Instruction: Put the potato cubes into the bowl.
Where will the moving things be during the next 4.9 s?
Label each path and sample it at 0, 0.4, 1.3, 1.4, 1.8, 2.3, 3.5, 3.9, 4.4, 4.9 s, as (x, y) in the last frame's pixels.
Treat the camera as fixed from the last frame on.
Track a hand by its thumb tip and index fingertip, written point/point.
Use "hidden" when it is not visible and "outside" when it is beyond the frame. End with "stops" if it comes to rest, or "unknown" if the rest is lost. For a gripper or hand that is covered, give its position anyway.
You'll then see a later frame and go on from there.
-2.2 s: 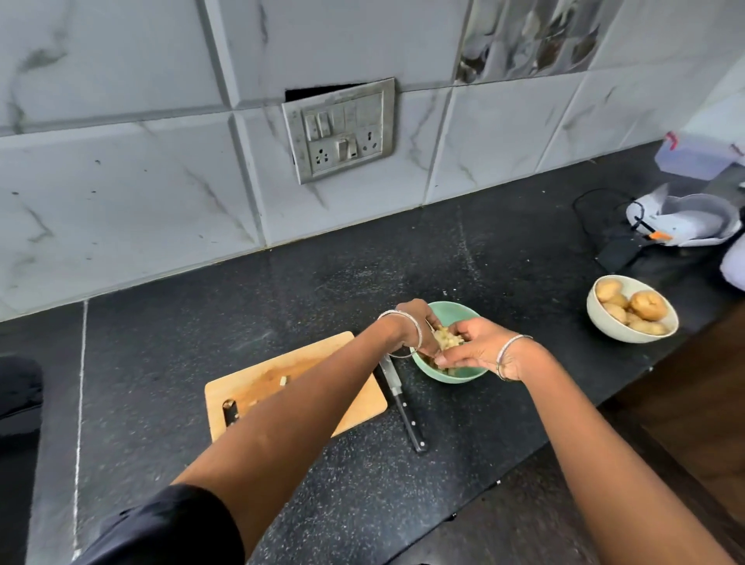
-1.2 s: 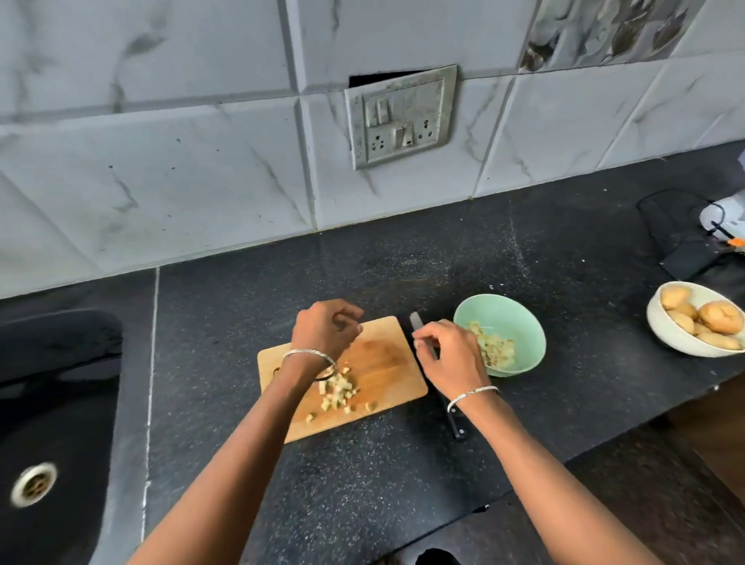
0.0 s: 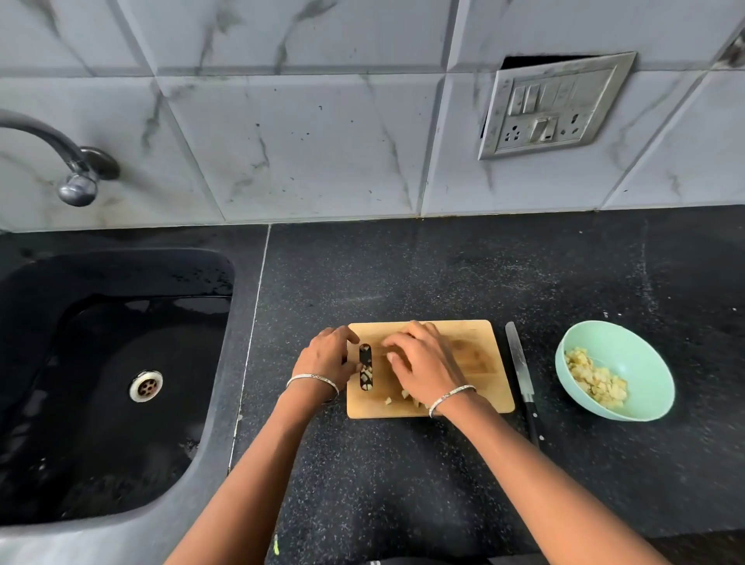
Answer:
left hand: (359, 366)/(356, 341) (348, 380)/(351, 340) (349, 384)/(353, 341) (349, 383)/(352, 342) (349, 382)/(354, 343) (350, 382)/(353, 342) (348, 380)/(351, 342) (350, 378)/(354, 345) (355, 364)/(357, 361) (384, 367)/(378, 370)
right hand: (391, 350)/(383, 343) (379, 350)/(364, 340) (362, 375)/(363, 349) (360, 379)/(361, 349) (363, 371)/(359, 352) (355, 363)/(356, 347) (364, 362)/(357, 350) (419, 355)/(415, 363) (385, 351)/(387, 343) (424, 359)/(420, 362)

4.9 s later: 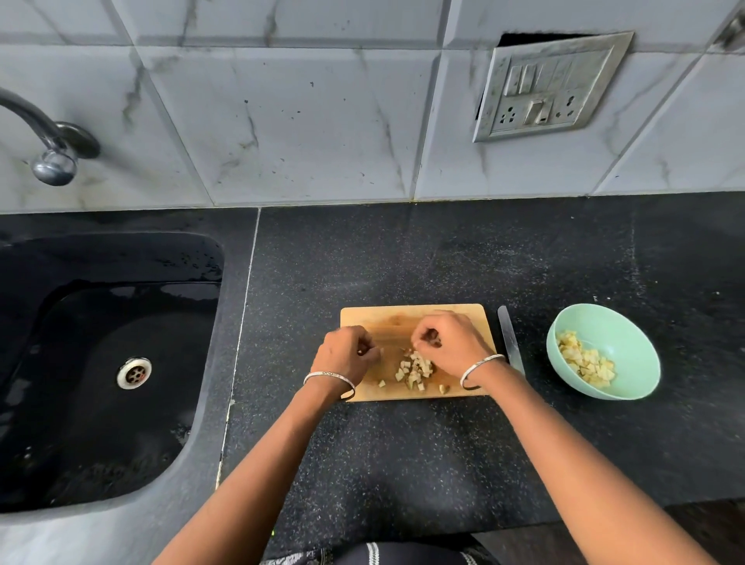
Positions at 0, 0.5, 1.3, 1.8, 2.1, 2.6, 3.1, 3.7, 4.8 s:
handful of potato cubes: (414, 368) (414, 368) (424, 369) (424, 367) (423, 366) (421, 359) (459, 348) (638, 345) hidden
left hand: (378, 351)/(372, 353) (386, 386)/(372, 344) (409, 392)/(407, 342) (407, 397)/(403, 338) (413, 396)/(407, 344) (410, 383)/(408, 355) (437, 367)/(439, 342) (584, 356)/(591, 342) (431, 325)/(442, 322)
right hand: (418, 342)/(414, 345) (439, 339)/(438, 321) (426, 381)/(430, 352) (425, 407)/(432, 347) (418, 387)/(420, 344) (413, 376)/(416, 352) (448, 371)/(443, 346) (594, 373)/(592, 353) (495, 339)/(484, 334)

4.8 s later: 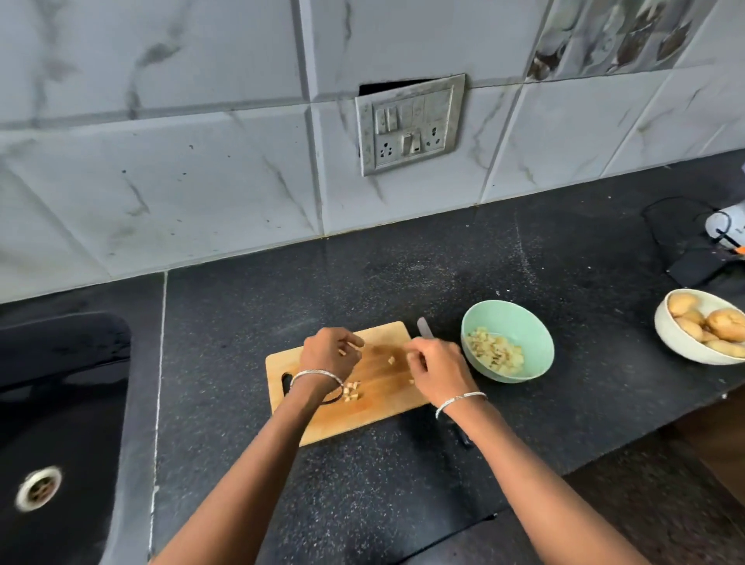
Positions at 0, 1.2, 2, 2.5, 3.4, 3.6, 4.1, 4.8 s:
small bunch of potato cubes: (350, 390) (371, 389) (373, 390) (373, 390) (361, 383) (365, 390) (379, 391) (515, 339)
left hand: (353, 352)/(362, 347) (281, 385)/(279, 397) (282, 394)/(285, 389) (282, 385)/(276, 390) (331, 383)/(333, 382) (332, 389)/(331, 386) (332, 387)/(331, 382) (361, 396)/(365, 391)
right hand: (412, 352)/(403, 350) (379, 389)/(378, 370) (390, 378)/(382, 375) (415, 378)/(407, 376) (374, 410)/(355, 387) (383, 440)/(369, 412) (385, 409)/(380, 404) (517, 342)/(504, 337)

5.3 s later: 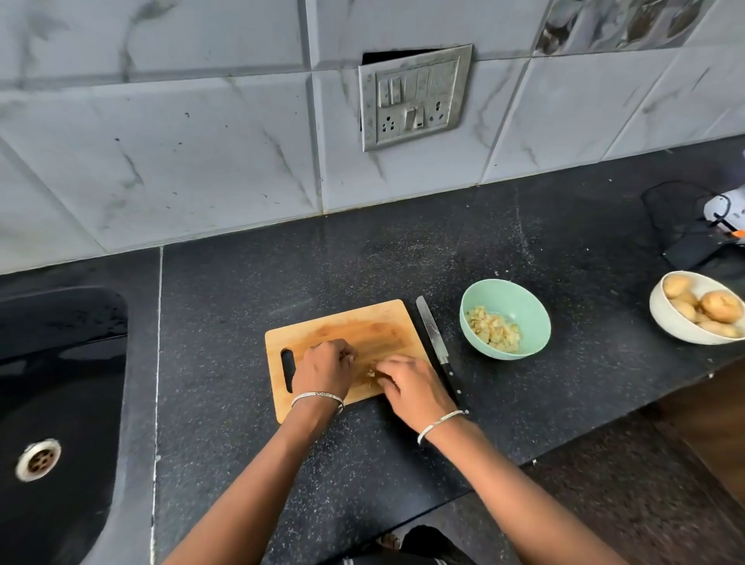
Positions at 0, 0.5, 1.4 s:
left hand: (346, 355)/(356, 355) (330, 360)/(336, 355) (337, 343)/(341, 339)
right hand: (383, 376)/(372, 365) (384, 417)/(375, 411) (508, 322)/(496, 320)

